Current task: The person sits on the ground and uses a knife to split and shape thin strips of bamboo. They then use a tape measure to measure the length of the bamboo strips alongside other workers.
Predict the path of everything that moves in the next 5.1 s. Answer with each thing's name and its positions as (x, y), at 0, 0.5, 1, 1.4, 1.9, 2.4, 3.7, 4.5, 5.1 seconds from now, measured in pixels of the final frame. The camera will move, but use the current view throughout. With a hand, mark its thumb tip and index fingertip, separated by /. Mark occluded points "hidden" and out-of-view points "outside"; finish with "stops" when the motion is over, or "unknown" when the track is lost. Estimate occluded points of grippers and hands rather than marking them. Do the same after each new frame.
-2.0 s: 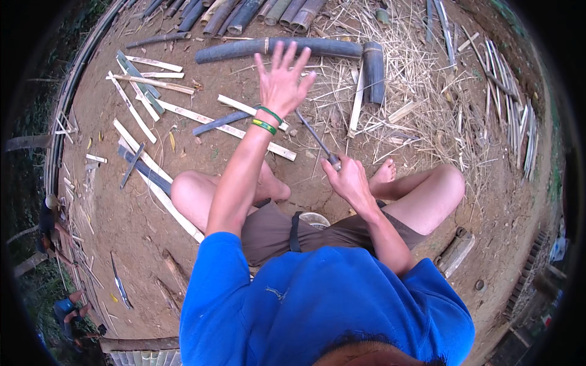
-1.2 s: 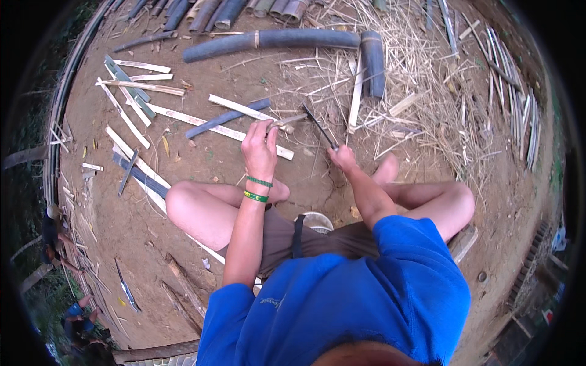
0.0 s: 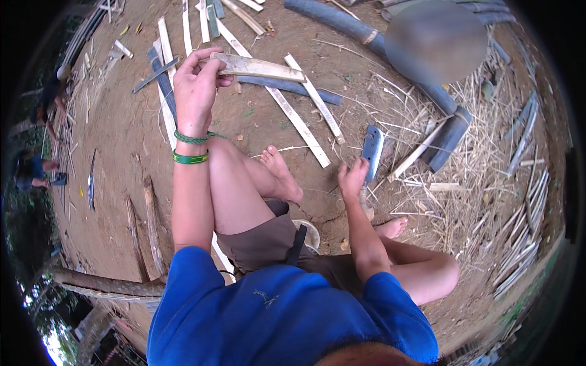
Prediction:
short wide grey-tan bamboo slat: (258, 68) (232, 51) (134, 58) hidden hidden hidden (14, 194) (36, 176) (66, 154)
dark blue-grey bamboo slat with pale underside: (314, 98) (317, 83) (295, 27) outside outside (70, 56) (39, 107) (49, 142) (65, 150)
left hand: (218, 62)/(222, 52) (220, 61)/(215, 62) (147, 78)/(143, 86) unknown
right hand: (345, 164)/(356, 156) (334, 129)/(338, 120) (355, 81)/(361, 87) (401, 20)/(412, 34) outside (97, 32)/(103, 32) (46, 92)/(47, 91) (54, 130)/(56, 127) (70, 138)/(70, 138)

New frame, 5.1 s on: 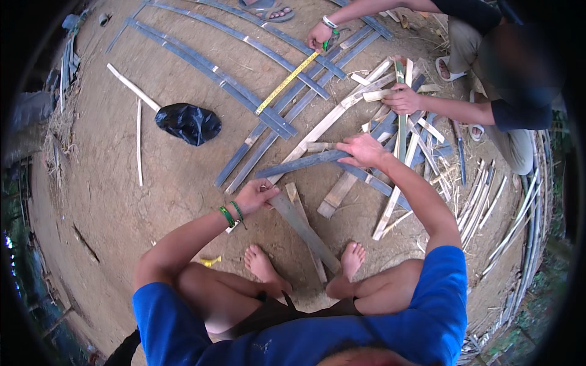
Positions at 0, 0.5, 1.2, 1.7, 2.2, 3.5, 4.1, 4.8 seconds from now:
dark blue-grey bamboo slat with pale underside: (307, 162) (306, 156) (302, 158) (288, 153) (283, 118) (275, 103) (271, 107) (297, 89)
left hand: (278, 190)/(274, 192) (273, 187)/(266, 184) (272, 189)/(264, 186) (270, 177)/(262, 160) (257, 156)/(249, 146) (248, 141)/(241, 133) (246, 144)/(239, 136) (257, 125)/(249, 117)
right hand: (343, 161)/(341, 146) (309, 105)/(304, 83) (309, 96)/(302, 78) (323, 142)/(312, 134) (305, 99)/(305, 79) (308, 71)/(313, 63) (303, 75)/(312, 65) (345, 57)/(354, 50)

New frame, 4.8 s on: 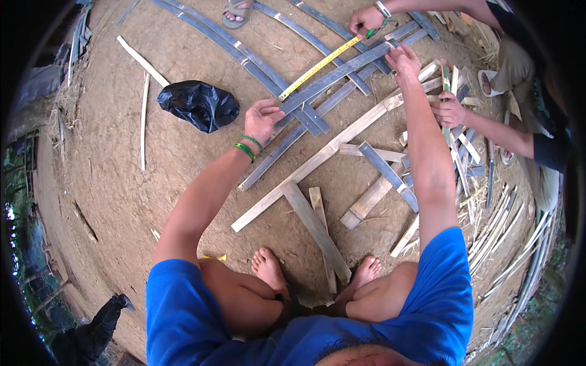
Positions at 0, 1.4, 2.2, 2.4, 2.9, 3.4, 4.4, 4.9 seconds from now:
dark blue-grey bamboo slat with pale underside: (331, 78) (315, 85) (329, 72) (335, 70) (385, 54) (385, 54) (295, 75) (294, 75)
left hand: (283, 114)/(274, 102) (287, 108)/(280, 103) (283, 105)/(283, 109) (282, 105)/(282, 108) (282, 97)/(281, 106) (269, 128)/(260, 131) (263, 118)/(251, 102) (265, 111)/(255, 96)
right hand: (391, 50)/(400, 45) (354, 62)/(346, 51) (384, 113)/(381, 104) (396, 133)/(393, 124) (414, 137)/(418, 123) stops

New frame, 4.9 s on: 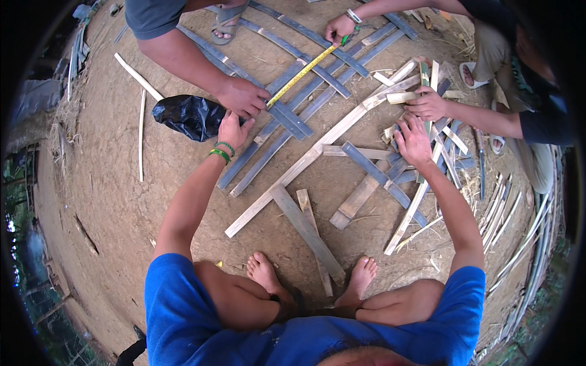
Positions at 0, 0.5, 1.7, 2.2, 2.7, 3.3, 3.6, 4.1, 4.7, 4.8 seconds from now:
left hand: (253, 121)/(242, 108) (248, 126)/(240, 113) (252, 107)/(251, 116) (262, 102)/(255, 115) (261, 104)/(255, 115) stops
right hand: (397, 132)/(400, 121) (348, 121)/(348, 102) (349, 131)/(349, 117) (357, 142)/(353, 122) (357, 141)/(353, 122) unknown

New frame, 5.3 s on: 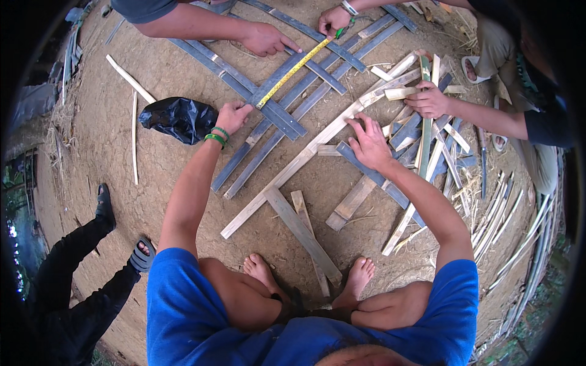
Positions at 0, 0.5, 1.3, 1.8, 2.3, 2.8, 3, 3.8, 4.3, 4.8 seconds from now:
dark blue-grey bamboo slat with pale underside: (277, 77) (278, 77) (277, 77) (278, 77) (277, 76) (276, 78) (270, 70) (173, 301) outside outside
left hand: (252, 105)/(249, 114) (253, 106)/(249, 115) (254, 107)/(247, 116) (253, 106)/(247, 114) (254, 106)/(247, 114) (253, 106)/(247, 113) (248, 102)/(243, 110) (143, 329)/(126, 307) outside outside
right hand: (355, 140)/(350, 119) (355, 140)/(350, 119) (354, 140)/(350, 119) (354, 139)/(350, 119) (355, 139)/(350, 119) (355, 140)/(350, 119) (353, 139)/(349, 118) outside outside outside

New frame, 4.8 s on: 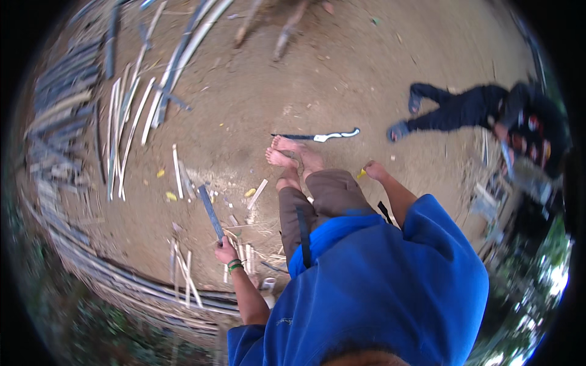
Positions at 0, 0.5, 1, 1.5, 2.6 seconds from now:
dark blue-grey bamboo slat with pale underside: (211, 214) (237, 163) (230, 176) (185, 163) hidden
pruning saw with black and white handle: (317, 137) (317, 137) (311, 137) (269, 109) hidden
left hand: (225, 233)/(225, 240) (240, 185)/(241, 191) (237, 196)/(239, 203) (194, 190)/(199, 198) unknown
right hand: (362, 165)/(364, 164) (339, 159)/(341, 149) (327, 143)/(325, 136) (295, 124)/(297, 114) unknown

